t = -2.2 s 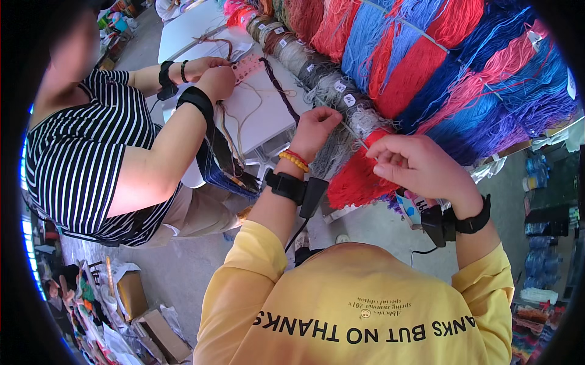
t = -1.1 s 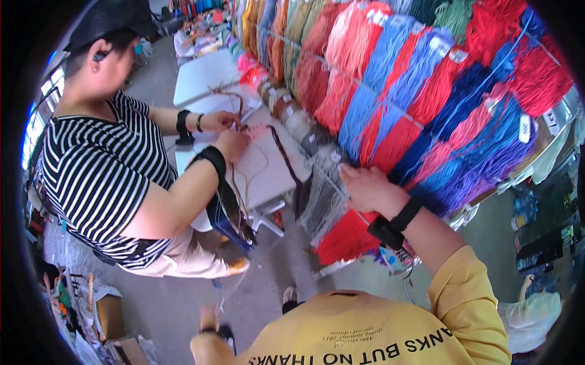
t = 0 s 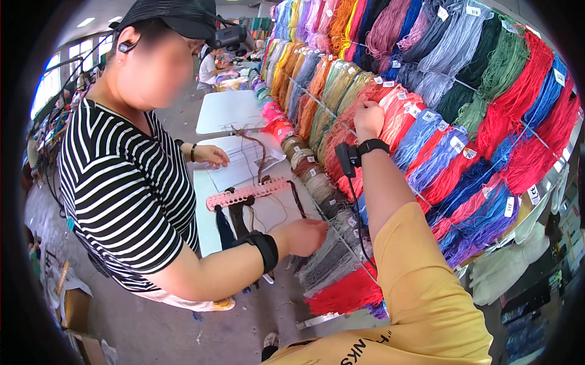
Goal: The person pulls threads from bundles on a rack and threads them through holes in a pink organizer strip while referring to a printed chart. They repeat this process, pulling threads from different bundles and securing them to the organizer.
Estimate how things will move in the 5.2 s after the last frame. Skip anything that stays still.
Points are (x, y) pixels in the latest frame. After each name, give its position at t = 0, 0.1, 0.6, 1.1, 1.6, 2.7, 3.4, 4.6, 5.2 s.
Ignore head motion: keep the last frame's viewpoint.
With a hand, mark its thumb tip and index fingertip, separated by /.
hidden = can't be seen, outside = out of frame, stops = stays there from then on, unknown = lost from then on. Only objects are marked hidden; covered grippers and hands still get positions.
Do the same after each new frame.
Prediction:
salmon pink thread: hidden hidden hidden hidden hidden hidden (361, 113) (451, 360) (500, 307)
left hand: outside outside outside outside outside outside outside outside (498, 305)/(497, 307)
right hand: (359, 103)/(361, 107) (358, 103)/(361, 108) (362, 105)/(360, 107) (366, 106)/(361, 107) (363, 107)/(361, 106) (360, 111)/(361, 110) (351, 125)/(352, 122) (487, 360)/(488, 360) (505, 307)/(504, 308)

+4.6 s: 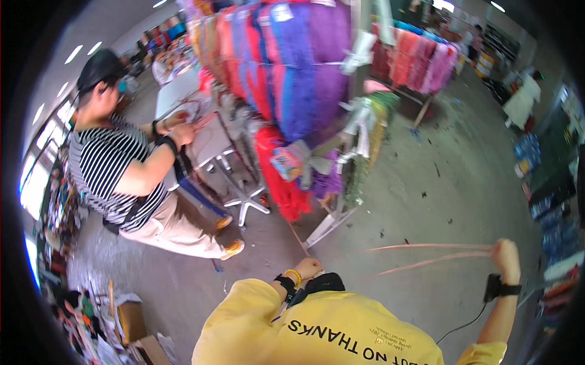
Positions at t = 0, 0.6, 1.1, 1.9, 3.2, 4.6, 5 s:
salmon pink thread: (443, 249) (482, 177) (469, 126) (411, 69) (337, 59) (292, 72) (297, 74)
left hand: (323, 267)/(320, 271) (483, 168)/(485, 172) (416, 121)/(417, 124) (410, 61)/(411, 64) (339, 46)/(340, 49) (303, 52)/(300, 55) (301, 55)/(300, 57)
right hand: (495, 249)/(497, 249) (494, 169)/(495, 172) (517, 122)/(518, 124) (423, 60)/(423, 60) (341, 45)/(342, 46) (291, 54)/(291, 55) (295, 55)/(295, 57)

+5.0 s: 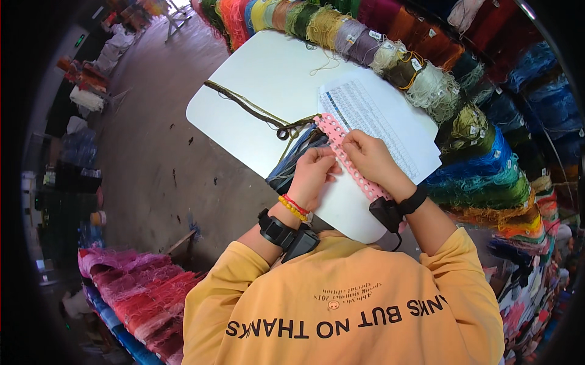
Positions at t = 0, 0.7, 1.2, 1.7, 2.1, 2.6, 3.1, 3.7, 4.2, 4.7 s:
pink perforated organizer strip: (350, 160) (349, 175) (346, 176) (341, 176) (341, 175) (349, 174) (344, 175) (344, 175) (355, 185) (357, 183)
salmon pink thread: (337, 153) (325, 152) (326, 153) (321, 162) (325, 163) (254, 192) (291, 191) (301, 180) stops
gray thread: hidden hidden hidden hidden hidden hidden (289, 201) (456, 84) (398, 132) (392, 132)
left hand: (333, 157)/(334, 155) (327, 156)/(328, 153) (325, 156)/(330, 159) (301, 163)/(304, 161) (314, 166)/(320, 165) (162, 236)/(170, 241) (308, 226)/(283, 169) (211, 201)/(213, 193) (322, 161)/(329, 163) (322, 155)/(329, 158)
right hand: (347, 146)/(347, 147) (331, 154)/(336, 153) (332, 156)/(334, 155) (336, 159)/(337, 156) (332, 172)/(335, 167) (341, 168)/(341, 155) (295, 203)/(294, 191) (526, 72)/(525, 76) (348, 142)/(344, 140) (335, 145)/(336, 146)

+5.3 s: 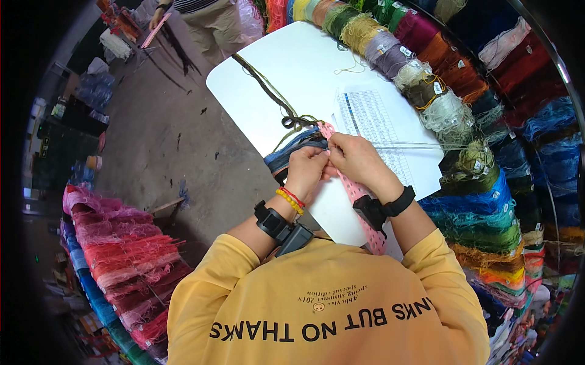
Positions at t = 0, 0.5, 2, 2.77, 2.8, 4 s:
pink perforated organizer strip: (353, 187) (350, 185) (332, 185) (332, 177) (333, 178) (262, 198)
gray thread: (398, 145) (396, 147) (382, 146) (372, 150) (296, 163) hidden
left hand: (328, 153)/(333, 156) (324, 148)/(327, 150) (283, 164)/(284, 163) (247, 169)/(255, 178) (230, 170)/(235, 183) (226, 198)/(232, 186)
right hand: (333, 150)/(336, 148) (339, 155)/(340, 148) (323, 180)/(330, 159) (325, 183)/(331, 152) (326, 183)/(332, 152) (391, 173)/(399, 143)

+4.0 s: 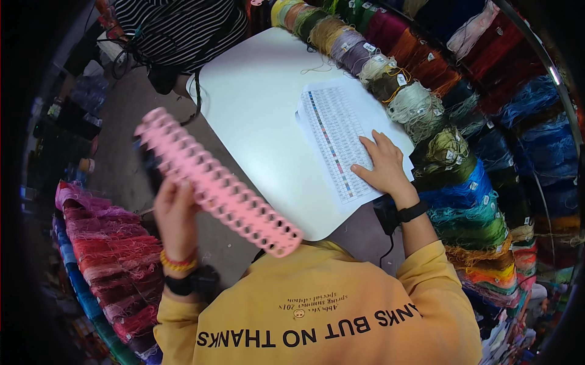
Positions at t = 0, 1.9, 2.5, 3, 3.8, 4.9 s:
pink perforated organizer strip: (218, 185) (226, 271) (324, 172) (324, 173) (326, 145) (321, 164)
left hand: (186, 185)/(192, 175) (193, 294)/(193, 282) (306, 160)/(299, 170) (309, 170)/(306, 176) (325, 318)/(324, 315) (346, 311)/(346, 307)

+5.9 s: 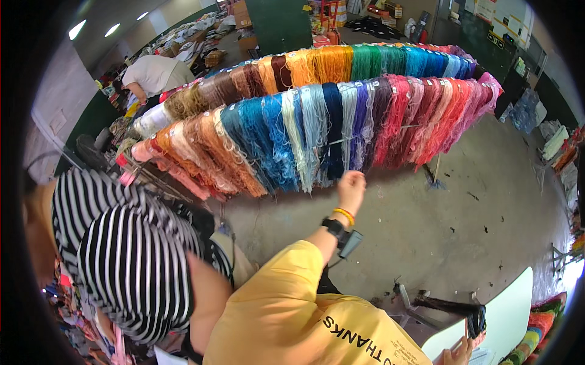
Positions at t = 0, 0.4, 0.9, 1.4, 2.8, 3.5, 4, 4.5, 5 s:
pink perforated organizer strip: (462, 349) hidden hidden hidden hidden hidden hidden outside outside
orange thread: hidden hidden hidden hidden (163, 159) (160, 161) (196, 188) (229, 219) (316, 283)
left hand: (360, 178)/(361, 176) (201, 136)/(201, 135) (162, 162)/(158, 164) (160, 163)/(162, 163) (165, 163)/(165, 164) (159, 168)/(159, 169) (205, 211)/(206, 213) (364, 285)/(360, 294) (307, 296)/(309, 298)
right hand: (447, 352)/(465, 338) (460, 232)/(468, 220) (310, 132)/(304, 120) (299, 112)/(290, 104) (176, 158)/(176, 158) (175, 151)/(166, 151) (181, 154)/(162, 149) (177, 154)/(158, 150) (290, 284)/(281, 305)

